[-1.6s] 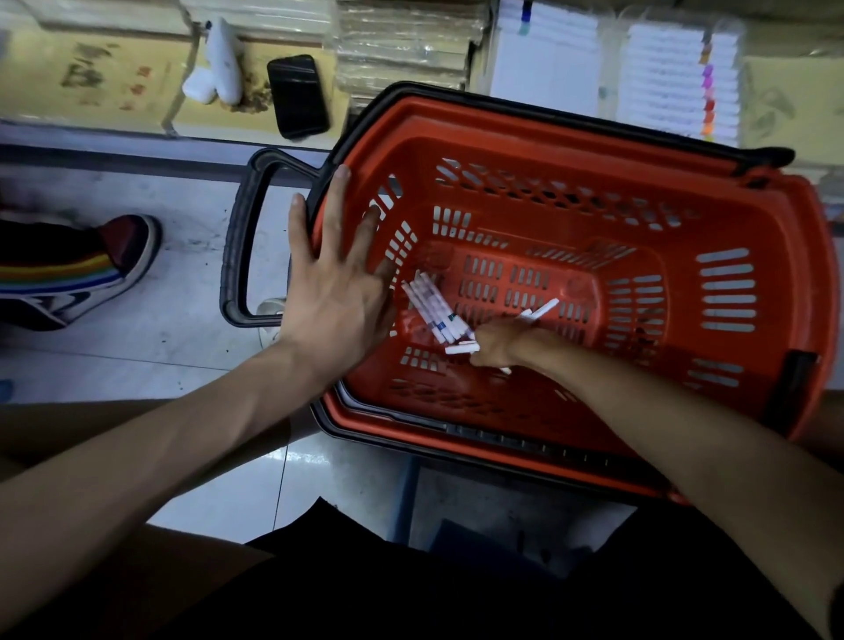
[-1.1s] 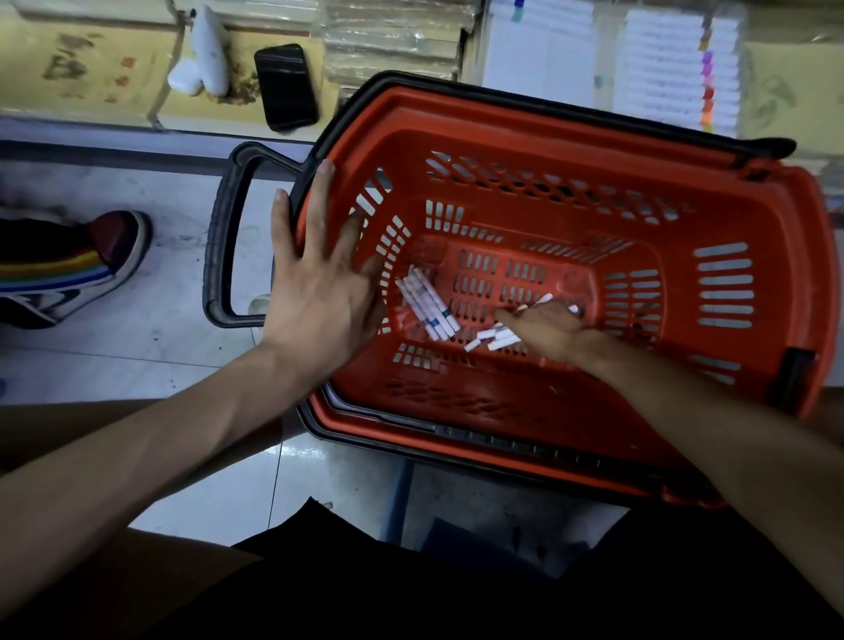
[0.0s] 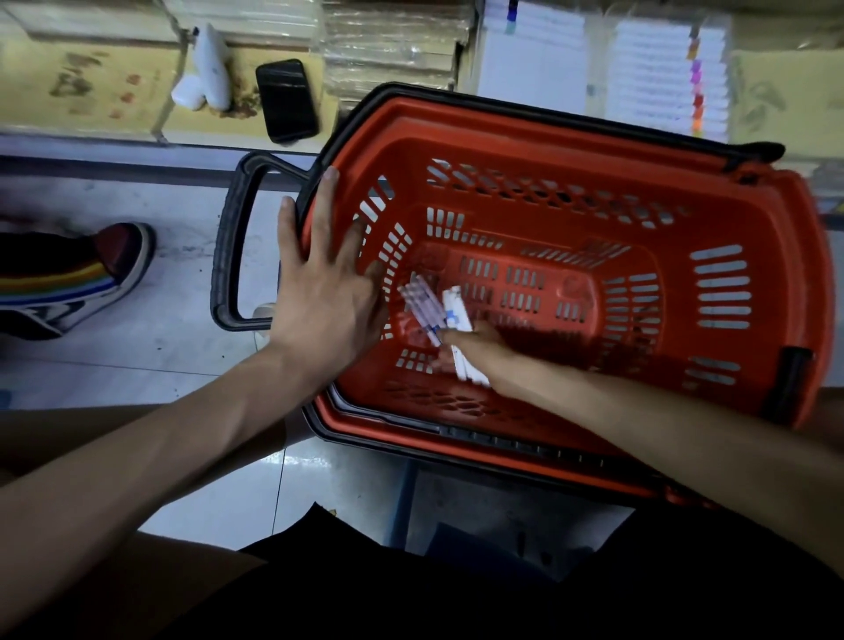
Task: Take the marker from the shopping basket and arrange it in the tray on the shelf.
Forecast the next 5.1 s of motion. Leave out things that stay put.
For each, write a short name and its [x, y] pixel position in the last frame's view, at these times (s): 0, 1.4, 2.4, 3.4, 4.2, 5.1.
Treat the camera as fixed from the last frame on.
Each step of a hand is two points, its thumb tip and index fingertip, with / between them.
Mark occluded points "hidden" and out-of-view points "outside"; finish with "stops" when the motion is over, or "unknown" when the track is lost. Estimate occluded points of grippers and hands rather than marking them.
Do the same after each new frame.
red shopping basket with black handles: [551, 293] [592, 257] outside outside stops
bunch of white markers: [462, 338] [510, 267] outside outside outside outside
left hand: [390, 301]/[369, 253] [450, 261]/[422, 220] [839, 305]/[810, 315] outside outside outside
right hand: [441, 333]/[444, 348] [505, 295]/[520, 292] outside outside outside outside

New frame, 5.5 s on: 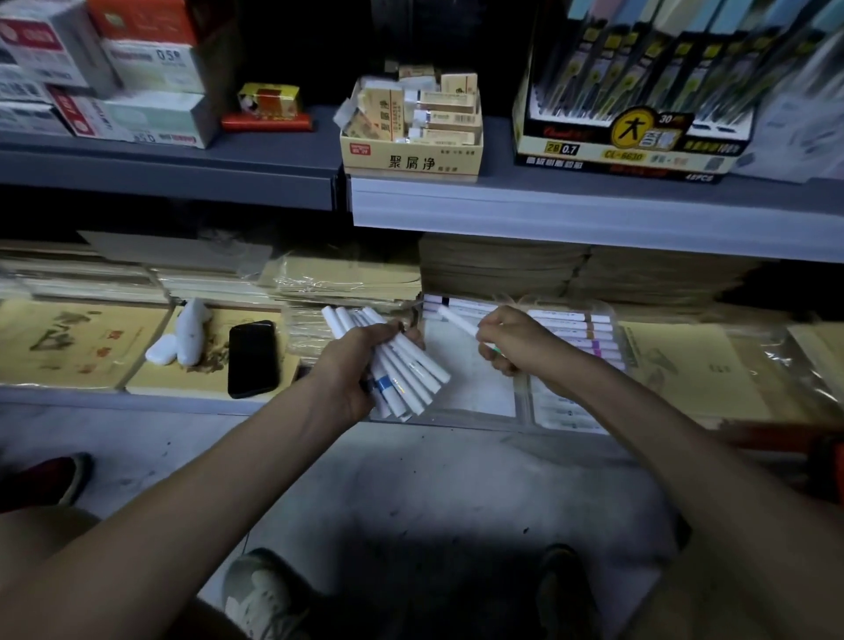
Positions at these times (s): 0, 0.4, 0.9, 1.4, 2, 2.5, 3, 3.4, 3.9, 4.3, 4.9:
bunch of white markers: [388, 360] [377, 376] [367, 381] [370, 372] [395, 354] [443, 402] [405, 369] [377, 376] [373, 382] [376, 383] [384, 391]
white marker with light green band: [472, 330] [483, 315] [466, 309] [448, 325] [468, 340] [468, 340] hidden hidden hidden hidden hidden
white marker with dark green band: hidden hidden hidden hidden hidden hidden [422, 373] [396, 376] [391, 383] [396, 382] [482, 326]
white marker with gray band: hidden hidden hidden hidden hidden hidden [394, 374] [371, 380] [367, 389] [369, 387] [379, 393]
white marker with light blue band: hidden hidden hidden hidden hidden hidden [381, 364] [357, 370] [355, 376] [354, 379] [363, 383]
left hand: [404, 329]/[409, 334] [394, 346]/[397, 347] [381, 353]/[386, 354] [378, 338]/[388, 340] [421, 331]/[439, 335] [442, 437]/[438, 376] [429, 361]/[439, 370] [398, 368]/[409, 376] [395, 376]/[404, 382] [400, 374]/[408, 382] [414, 388]/[422, 388]
right hand: [483, 333]/[484, 337] [471, 321]/[477, 314] [474, 325]/[475, 327] [444, 333]/[450, 315] [405, 408]/[413, 401] [454, 416]/[466, 403] [433, 373]/[430, 381] [452, 341]/[448, 342] [474, 341]/[471, 339] [462, 341]/[464, 328] [488, 331]/[478, 329]

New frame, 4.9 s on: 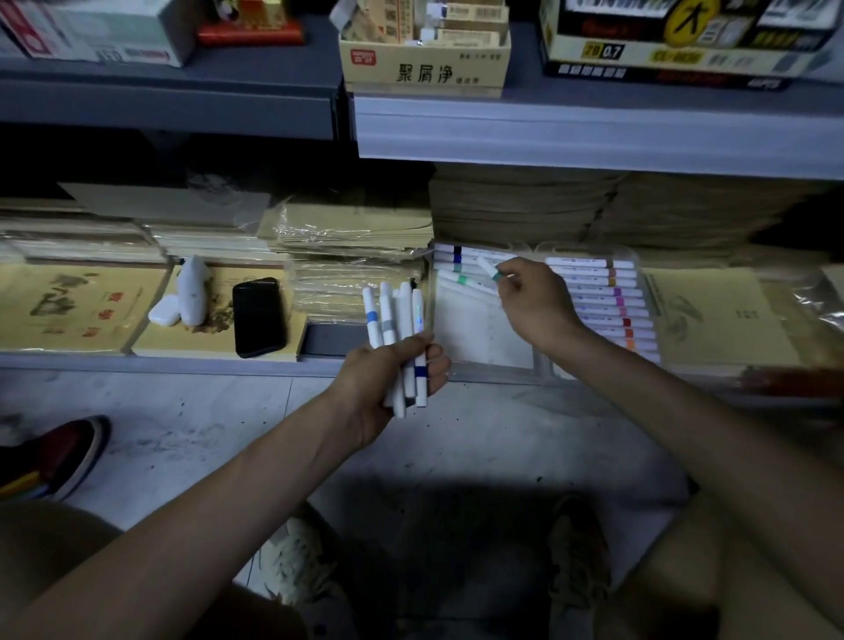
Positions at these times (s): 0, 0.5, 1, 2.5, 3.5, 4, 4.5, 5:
bunch of white markers: [397, 346] [390, 335] [413, 344] [389, 352] [422, 373] [389, 357] [412, 372] [386, 372]
white marker with dark green band: [498, 276] [468, 299] hidden [475, 309] stops
white marker with dark blue band: [419, 348] [414, 333] [448, 338] [479, 294] hidden hidden hidden hidden
white marker with pale band: hidden hidden hidden hidden [452, 370] [467, 336] [468, 342] [470, 349]
white marker with blue band: hidden hidden hidden [395, 346] [432, 369] [429, 365] [427, 362] [496, 311]
white marker with gray band: [392, 348] [386, 341] [405, 351] [386, 365] [419, 385] [397, 357] [410, 384] [391, 378]
white marker with light blue band: [374, 338] [365, 331] [391, 341] [371, 349] [407, 368] [379, 362] [397, 367] [381, 366]
left hand: [429, 341]/[437, 342] [420, 325]/[433, 327] [443, 339]/[459, 341] [412, 342]/[433, 334] [450, 368]/[468, 372] [406, 354]/[414, 360] [437, 351]/[458, 353] [411, 352]/[426, 361]
right hand: [505, 281]/[494, 279] [481, 307]/[472, 295] [450, 311]/[447, 319] [483, 302]/[480, 298] [456, 341]/[456, 342] [477, 339]/[464, 321] [451, 308]/[451, 334] [486, 299]/[486, 297]

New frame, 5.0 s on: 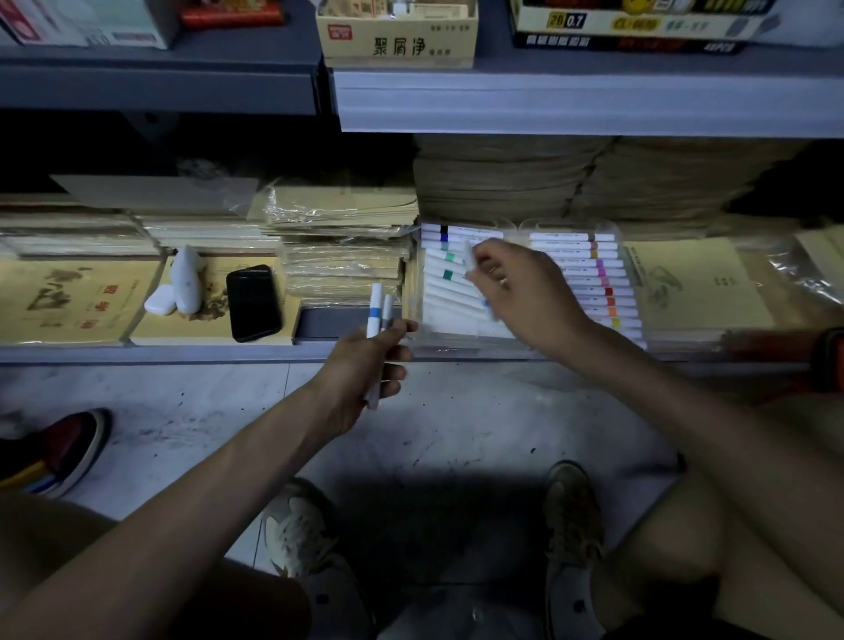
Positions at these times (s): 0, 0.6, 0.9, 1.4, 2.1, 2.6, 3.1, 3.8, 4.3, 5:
bunch of white markers: [378, 343] [401, 344] [405, 344] hidden hidden hidden hidden hidden hidden hidden
white marker with blue band: [480, 280] [455, 312] hidden hidden hidden hidden [471, 325] stops
white marker with gray band: [382, 346] [407, 348] [416, 348] [459, 330] [466, 336] stops
white marker with light blue band: [373, 338] [393, 339] [398, 340] [371, 347] [393, 346] [419, 316] [469, 266] stops
left hand: [401, 323]/[416, 332] [409, 319]/[431, 328] [415, 321]/[435, 325] [385, 334]/[397, 335] [403, 331]/[411, 331] [414, 314]/[420, 310] [390, 341]/[399, 328] [396, 323]/[409, 315] [433, 286]/[437, 261] [346, 144]/[301, 26]
right hand: [470, 268]/[471, 268] [441, 309]/[456, 303] [430, 331]/[438, 339] [491, 342]/[480, 338] [483, 323]/[472, 333] [443, 330]/[439, 323] [494, 275]/[488, 264] [509, 266]/[487, 245] [506, 265]/[503, 238] [409, 142]/[404, 75]

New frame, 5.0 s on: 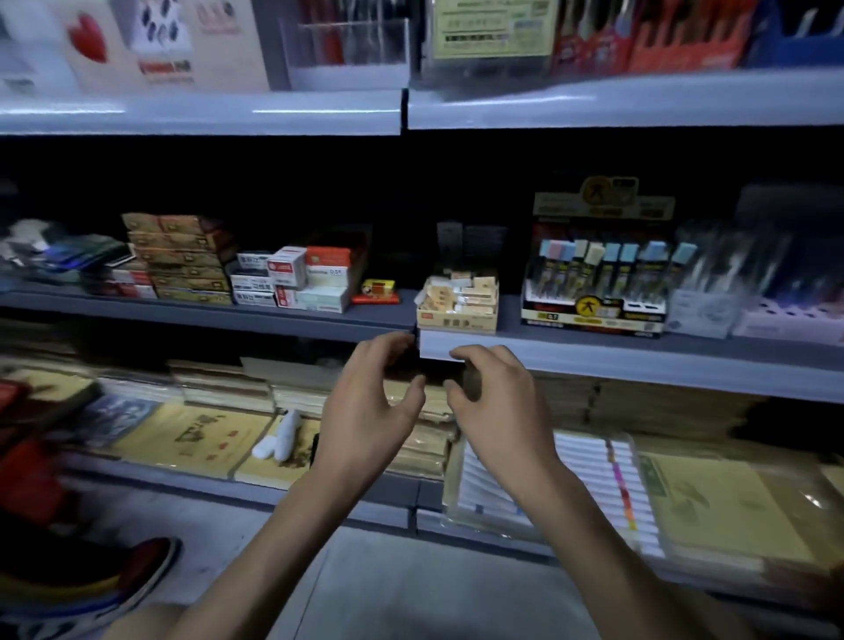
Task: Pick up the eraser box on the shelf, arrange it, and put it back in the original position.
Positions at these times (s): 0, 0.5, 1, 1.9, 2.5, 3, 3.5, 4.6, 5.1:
tan cardboard eraser box: [458, 303] [467, 309] [463, 307] [465, 307] [465, 329] [471, 352] [481, 365] [485, 360] [485, 358]
white eraser in tan sleeve: hidden hidden hidden hidden hidden hidden [437, 306] [427, 312] [437, 284]
white eraser in tan sleeve: hidden hidden hidden hidden hidden [450, 313] [447, 330] [445, 324] [444, 320]
left hand: [422, 376]/[412, 334] [428, 322]/[422, 291] [424, 315]/[413, 270] [430, 315]/[428, 311] [419, 321]/[410, 309] [435, 378]/[432, 342] [435, 380]/[430, 338] [439, 371]/[431, 336] [439, 370]/[429, 334]
right hand: [451, 375]/[452, 347] [469, 312]/[470, 287] [464, 325]/[466, 297] [460, 317]/[462, 310] [470, 346]/[469, 344] [456, 322]/[454, 313] [426, 314]/[431, 308] [410, 319]/[443, 305] [441, 268]/[447, 263]

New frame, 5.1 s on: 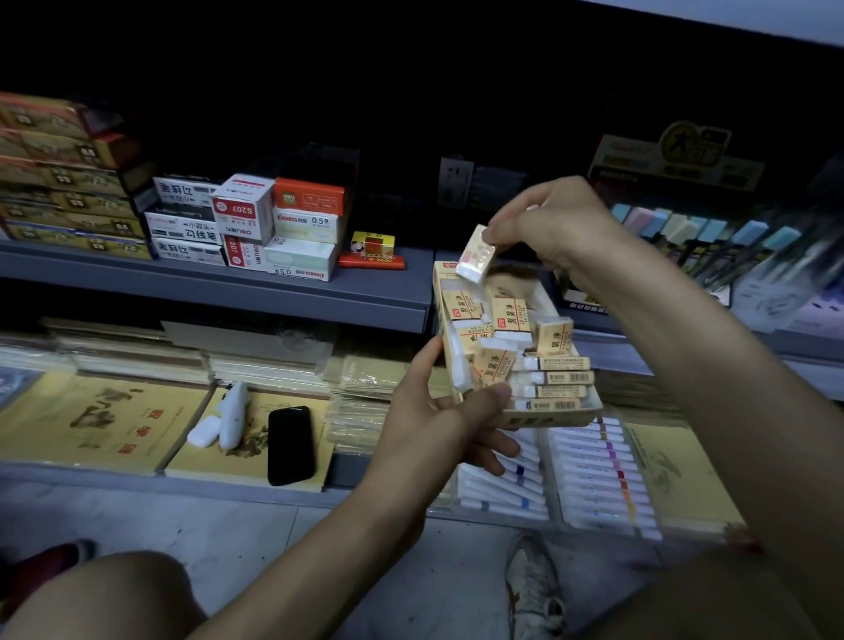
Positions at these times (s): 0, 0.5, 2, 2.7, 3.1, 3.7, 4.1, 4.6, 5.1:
white eraser in tan sleeve: [476, 253] [487, 273] hidden hidden hidden hidden hidden hidden hidden
white eraser in tan sleeve: [512, 318] [509, 316] [488, 269] [476, 296] [466, 293] [466, 292] [465, 293] stops
right hand: [484, 232]/[491, 226] [490, 251]/[501, 256] [474, 257]/[475, 247] [474, 272]/[488, 261] [469, 269]/[473, 262] [469, 298]/[477, 265] [476, 295]/[480, 271] [505, 289]/[493, 290] [479, 303]/[473, 298]

